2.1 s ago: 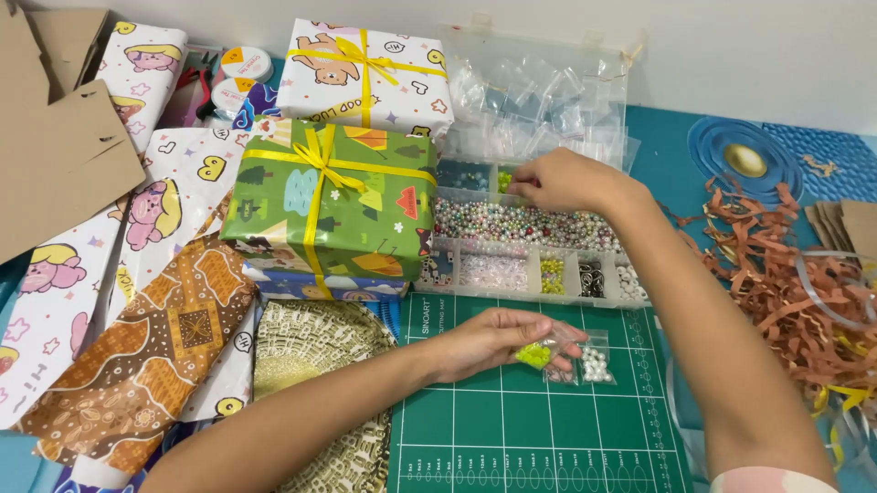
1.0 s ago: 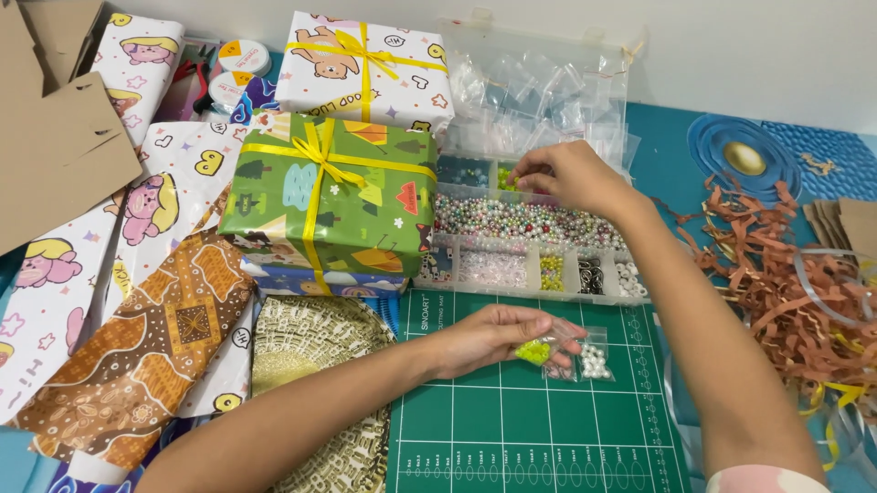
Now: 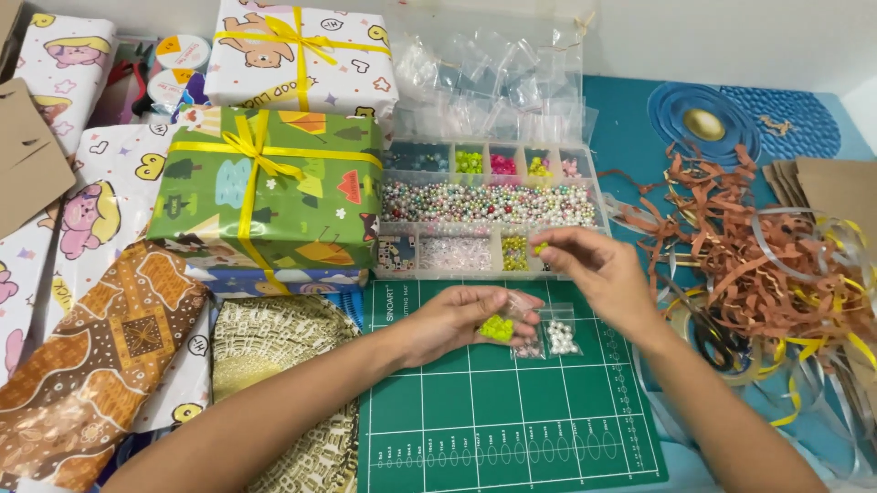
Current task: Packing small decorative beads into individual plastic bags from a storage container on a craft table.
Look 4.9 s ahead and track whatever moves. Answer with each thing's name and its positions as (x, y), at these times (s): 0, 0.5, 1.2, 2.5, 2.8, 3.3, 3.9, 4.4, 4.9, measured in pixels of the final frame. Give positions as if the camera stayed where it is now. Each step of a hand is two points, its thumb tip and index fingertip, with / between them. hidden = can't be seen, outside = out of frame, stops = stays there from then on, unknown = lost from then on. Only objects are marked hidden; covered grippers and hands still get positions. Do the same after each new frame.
pinch of lime-green beads: (539, 248) (534, 283) (529, 288) stops
right hand: (540, 247)/(530, 236) (536, 279)/(526, 270) (534, 285)/(521, 272) (536, 292)/(528, 286) (533, 294)/(521, 286) (540, 295)/(519, 285) (540, 298)/(518, 287) (538, 294)/(538, 236) (535, 293)/(536, 237)

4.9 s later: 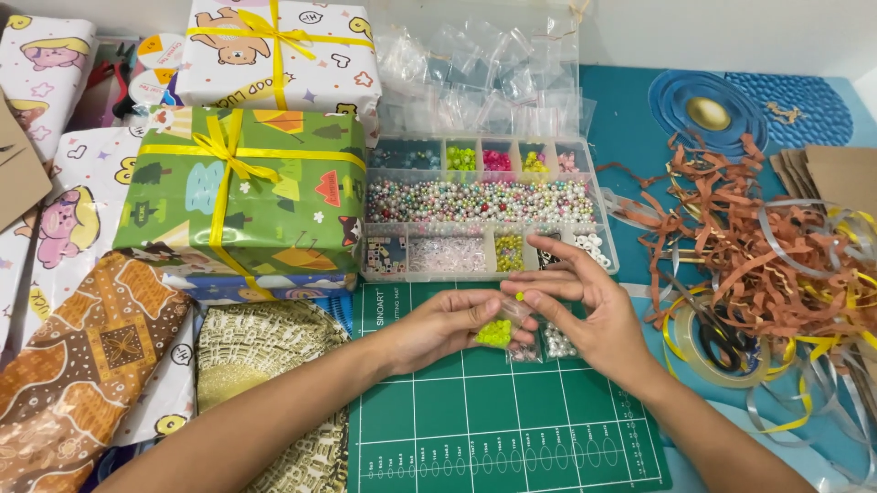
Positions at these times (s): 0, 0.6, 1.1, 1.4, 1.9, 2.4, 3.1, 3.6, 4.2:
pinch of lime-green beads: hidden hidden hidden hidden hidden hidden (454, 160) (507, 247) (521, 287)
right hand: (527, 297)/(528, 238) (526, 302)/(517, 251) (516, 237)/(508, 226) (459, 159)/(463, 162) (451, 167)/(458, 179) (454, 165)/(454, 166) (459, 168)/(460, 160) (509, 245)/(499, 238) (528, 294)/(520, 275)

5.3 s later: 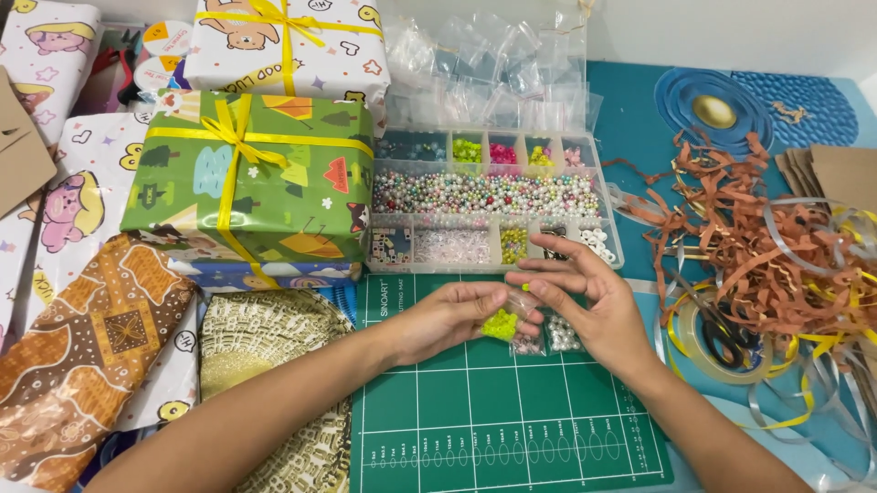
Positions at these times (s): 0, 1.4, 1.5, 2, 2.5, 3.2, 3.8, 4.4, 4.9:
pinch of lime-green beads: hidden hidden hidden hidden hidden hidden hidden (464, 143) (528, 245)
right hand: (533, 286)/(531, 236) (531, 198)/(517, 193) (503, 168)/(493, 164) (474, 153)/(466, 155) (474, 145)/(464, 143) (457, 162)/(458, 152) (454, 158)/(459, 150) (468, 145)/(469, 141) (532, 245)/(524, 238)

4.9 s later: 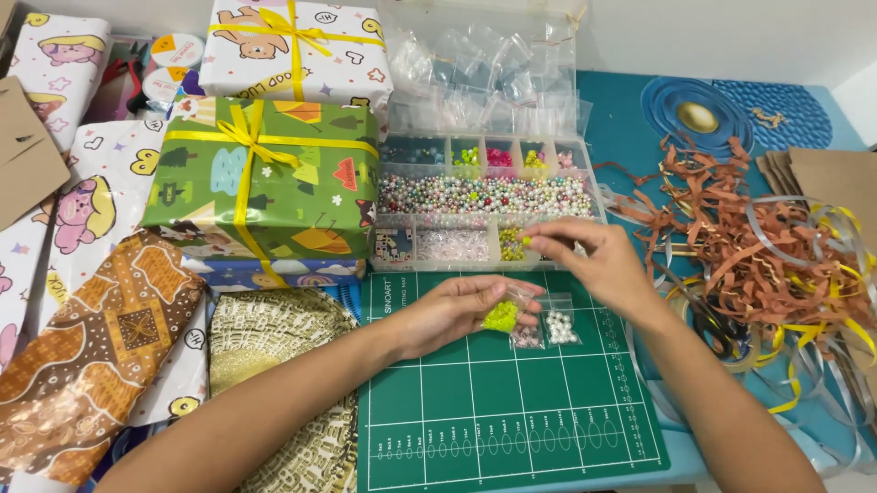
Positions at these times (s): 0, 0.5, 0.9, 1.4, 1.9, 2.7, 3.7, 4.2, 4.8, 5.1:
pinch of lime-green beads: (526, 240) (520, 275) (524, 271) (528, 265) (528, 272) hidden hidden hidden hidden hidden
pinch of lime-green beads: hidden hidden hidden hidden hidden hidden (528, 281) (551, 269) (530, 283) (527, 279)
right hand: (530, 240)/(522, 234) (531, 270)/(516, 265) (533, 278)/(520, 273) (535, 264)/(523, 229) (530, 281)/(513, 251) (472, 195)/(478, 186) (541, 277)/(531, 269) (541, 278)/(538, 251) (533, 279)/(522, 248) (530, 280)/(519, 250)

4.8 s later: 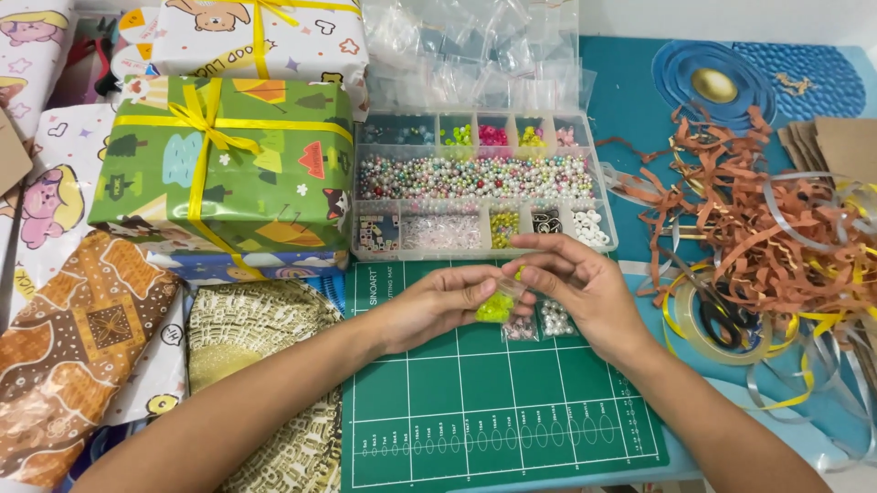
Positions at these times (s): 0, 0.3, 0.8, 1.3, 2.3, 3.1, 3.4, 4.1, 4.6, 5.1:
small clear bag of lime-green beads: (497, 303) (498, 303) (496, 303) (499, 301) (496, 302) (510, 293) (539, 276) (476, 303) (503, 291) (505, 296)
left hand: (497, 281)/(527, 283) (496, 283)/(519, 283) (498, 278)/(532, 280) (495, 281)/(527, 276) (492, 277)/(523, 277) (513, 317)/(536, 303) (481, 285)/(480, 245) (455, 276)/(475, 256) (484, 276)/(509, 273) (515, 317)/(516, 285)
right hand: (521, 271)/(510, 238) (518, 273)/(507, 240) (528, 266)/(512, 236) (522, 282)/(502, 237) (507, 301)/(504, 287) (522, 278)/(521, 274) (562, 271)/(562, 265) (490, 312)/(491, 305) (525, 284)/(521, 280) (524, 286)/(515, 275)

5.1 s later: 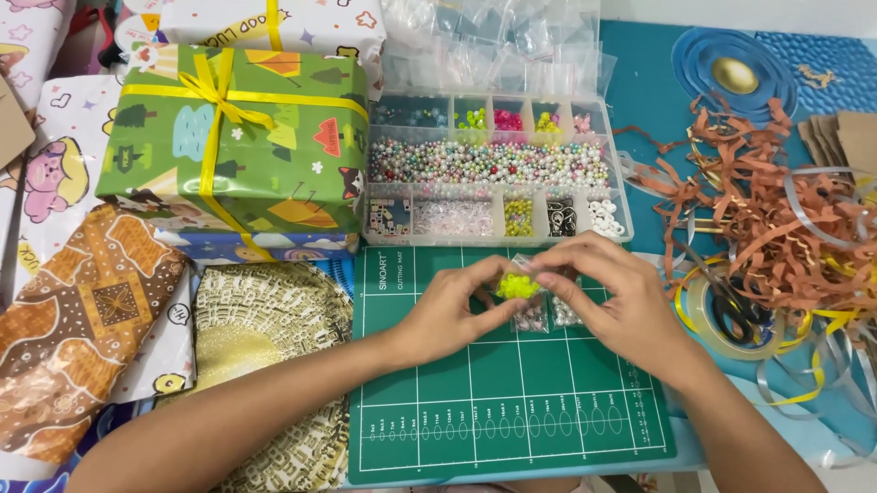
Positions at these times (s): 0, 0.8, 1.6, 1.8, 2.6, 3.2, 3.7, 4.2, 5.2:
small clear bag of lime-green beads: (518, 282) (495, 303) (510, 276) (518, 277) (493, 285) (503, 295) (511, 288) (507, 302) (502, 294)
left hand: (527, 304)/(528, 272) (467, 265)/(485, 235) (516, 288)/(513, 238) (531, 314)/(524, 255) (476, 259)/(489, 234) (501, 263)/(528, 254) (530, 305)/(548, 293) (506, 269)/(541, 280) (500, 260)/(541, 268)
right hand: (538, 272)/(529, 262) (514, 291)/(508, 287) (537, 270)/(532, 264) (545, 262)/(540, 256) (501, 298)/(503, 294) (523, 285)/(524, 281) (532, 271)/(528, 266) (529, 277)/(524, 278) (458, 99)/(475, 129)

